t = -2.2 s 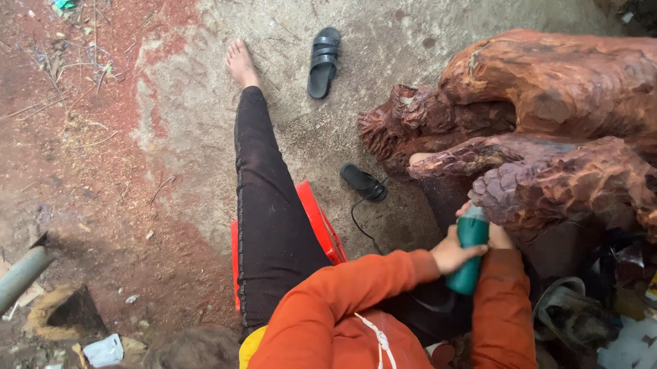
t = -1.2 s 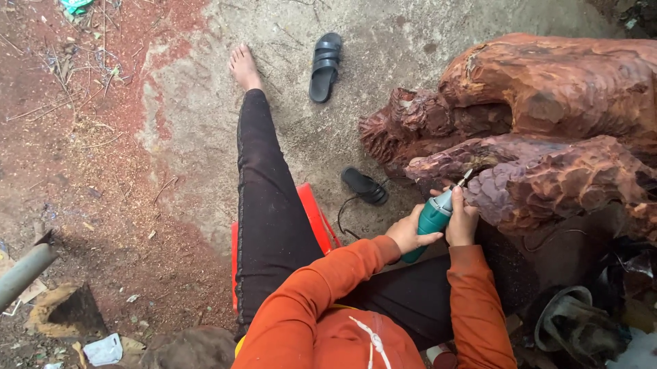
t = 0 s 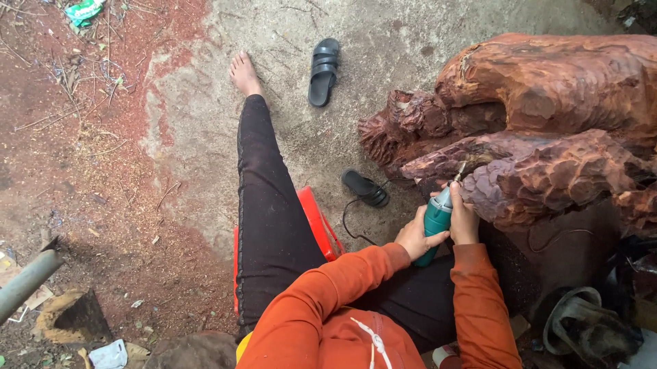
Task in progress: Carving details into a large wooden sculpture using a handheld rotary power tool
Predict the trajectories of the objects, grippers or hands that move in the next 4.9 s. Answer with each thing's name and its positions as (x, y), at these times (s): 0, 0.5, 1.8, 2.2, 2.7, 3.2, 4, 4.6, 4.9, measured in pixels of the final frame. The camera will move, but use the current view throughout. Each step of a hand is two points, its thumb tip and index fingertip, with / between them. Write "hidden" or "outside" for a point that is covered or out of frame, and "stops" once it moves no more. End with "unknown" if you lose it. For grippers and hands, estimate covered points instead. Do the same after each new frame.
teal rotary carving tool: (434, 227) (437, 228) (434, 235) (414, 233) (400, 230) (400, 231) (384, 216) (384, 209) (381, 201)
left hand: (451, 233)/(434, 207) (454, 234)/(436, 209) (452, 238)/(433, 214) (430, 233)/(415, 209) (418, 230)/(403, 209) (417, 227)/(402, 211) (393, 213)/(383, 191) (394, 206)/(386, 177) (389, 202)/(385, 174)
right hand: (447, 184)/(437, 190) (451, 187)/(440, 191) (437, 192)/(437, 199) (424, 182)/(418, 194) (421, 178)/(414, 186) (422, 178)/(415, 188) (415, 176)/(409, 178) (423, 171)/(411, 175) (426, 164)/(409, 170)

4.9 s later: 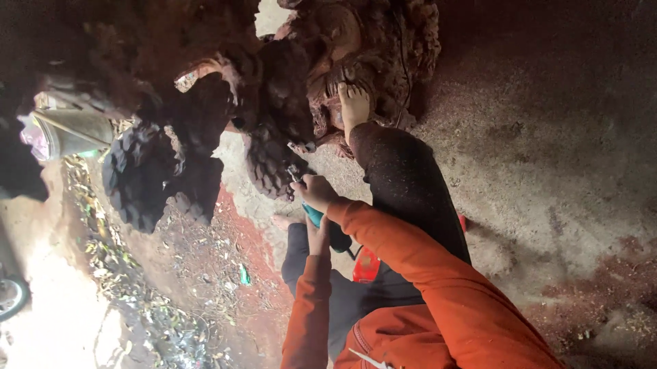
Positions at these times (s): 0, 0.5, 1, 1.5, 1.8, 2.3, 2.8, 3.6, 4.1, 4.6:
teal rotary carving tool: (322, 221) (322, 224) (317, 229) (311, 234) (309, 235) (305, 236) (307, 244) (328, 234) (315, 276) (285, 274)
left hand: (331, 211)/(312, 202) (327, 209)/(310, 203) (324, 214)/(310, 208) (319, 220)/(311, 219) (317, 221)/(309, 219) (315, 225)/(305, 219) (320, 228)/(308, 223) (340, 227)/(329, 218) (318, 275)/(301, 250) (279, 279)/(265, 240)
right hand: (293, 183)/(305, 189) (291, 182)/(303, 189) (284, 184)/(299, 195) (284, 188)/(296, 200) (284, 189)/(295, 199) (285, 190)/(294, 199) (285, 198)/(291, 207) (300, 188)/(311, 193) (284, 230)/(301, 235) (273, 215)/(276, 217)

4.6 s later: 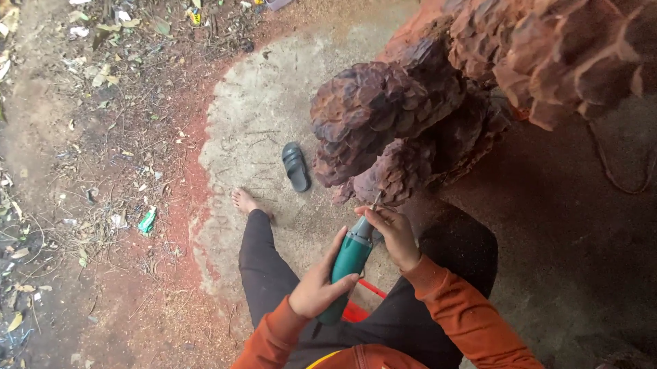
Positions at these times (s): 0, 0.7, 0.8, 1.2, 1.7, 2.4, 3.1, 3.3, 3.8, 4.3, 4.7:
teal rotary carving tool: (346, 271) (322, 253) (322, 253) (321, 252) (341, 262) (341, 274) (337, 262) (341, 254) (337, 249) (333, 249) (331, 266)
left hand: (357, 274)/(345, 227) (333, 256)/(336, 210) (333, 256)/(336, 209) (332, 254)/(333, 208) (350, 266)/(342, 219) (351, 276)/(325, 233) (349, 265)/(322, 223) (351, 268)/(319, 227) (339, 272)/(319, 217) (335, 270)/(316, 218) (333, 285)/(309, 234)
right hand: (368, 211)/(356, 212) (366, 205)/(350, 207) (365, 204)/(350, 207) (360, 201)/(347, 207) (365, 206)/(354, 212) (339, 210)/(332, 211) (336, 199)/(325, 198) (338, 197)/(331, 196) (344, 188)/(336, 194) (339, 187)/(331, 191) (331, 202)/(322, 207)

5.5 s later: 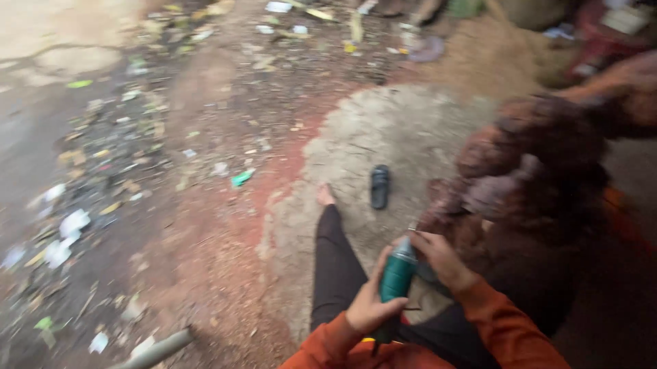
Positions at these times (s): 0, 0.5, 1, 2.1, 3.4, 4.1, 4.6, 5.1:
teal rotary carving tool: (393, 286) (411, 274) (431, 273) (434, 274) (421, 254) (423, 256) (420, 251) (421, 250)
left hand: (408, 301)/(389, 248) (425, 281)/(410, 238) (444, 278)/(429, 241) (445, 282)/(432, 245) (430, 265)/(420, 230) (435, 263)/(421, 229) (432, 257)/(420, 223) (435, 255)/(419, 222)
right hand: (410, 235)/(400, 243) (429, 226)/(423, 244) (446, 225)/(434, 239) (451, 230)/(437, 242) (435, 213)/(442, 237) (435, 213)/(438, 236) (434, 212)/(437, 234) (433, 208)/(435, 232)

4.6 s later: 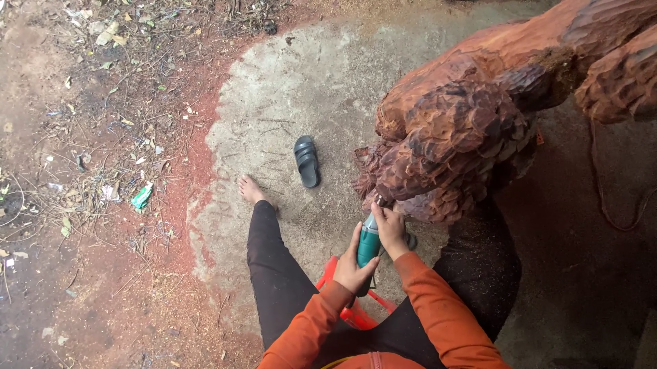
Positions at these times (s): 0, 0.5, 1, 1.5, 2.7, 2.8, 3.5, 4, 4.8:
teal rotary carving tool: (368, 252) (369, 252) (361, 244) (368, 251) (368, 258) (369, 259) (366, 260) (357, 280) (356, 283)
left hand: (381, 260)/(361, 222) (384, 257)/(359, 221) (375, 253)/(360, 213) (384, 255)/(360, 219) (380, 261)/(356, 230) (381, 262)/(356, 231) (378, 263)/(354, 232) (371, 283)/(347, 250) (372, 288)/(345, 253)
right hand: (371, 203)/(380, 224) (369, 200)/(377, 223) (374, 196)/(372, 212) (367, 199)/(370, 215) (366, 207)/(370, 224) (367, 208)/(371, 224) (365, 210)/(372, 227) (355, 226)/(366, 243) (356, 233)/(364, 250)

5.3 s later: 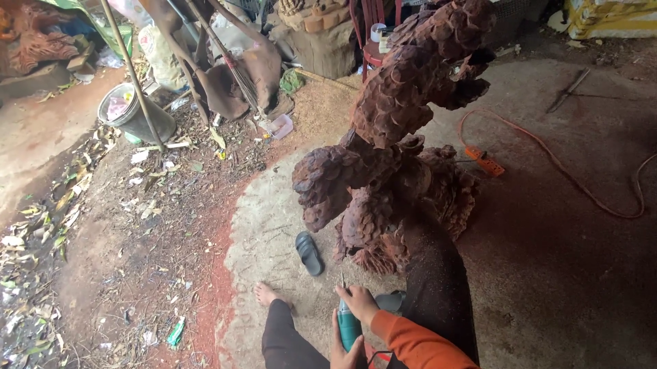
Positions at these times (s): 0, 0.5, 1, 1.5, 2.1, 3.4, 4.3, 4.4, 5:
teal rotary carving tool: (349, 334) (349, 334) (348, 339) (345, 289) (336, 193) (334, 197) (352, 203) (354, 204) (362, 204)
left hand: (362, 332)/(334, 308) (361, 333)/(333, 309) (359, 335)/(332, 311) (356, 305)/(333, 261) (349, 205)/(329, 156) (348, 209)/(332, 158) (367, 214)/(342, 169) (371, 217)/(343, 169) (380, 207)/(344, 165)
right hand: (335, 286)/(348, 302) (334, 287)/(346, 302) (334, 289)/(347, 302) (349, 240)/(354, 255) (349, 139)/(338, 142) (346, 153)/(337, 147) (357, 151)/(350, 155) (358, 150)/(353, 156) (351, 148)/(356, 135)

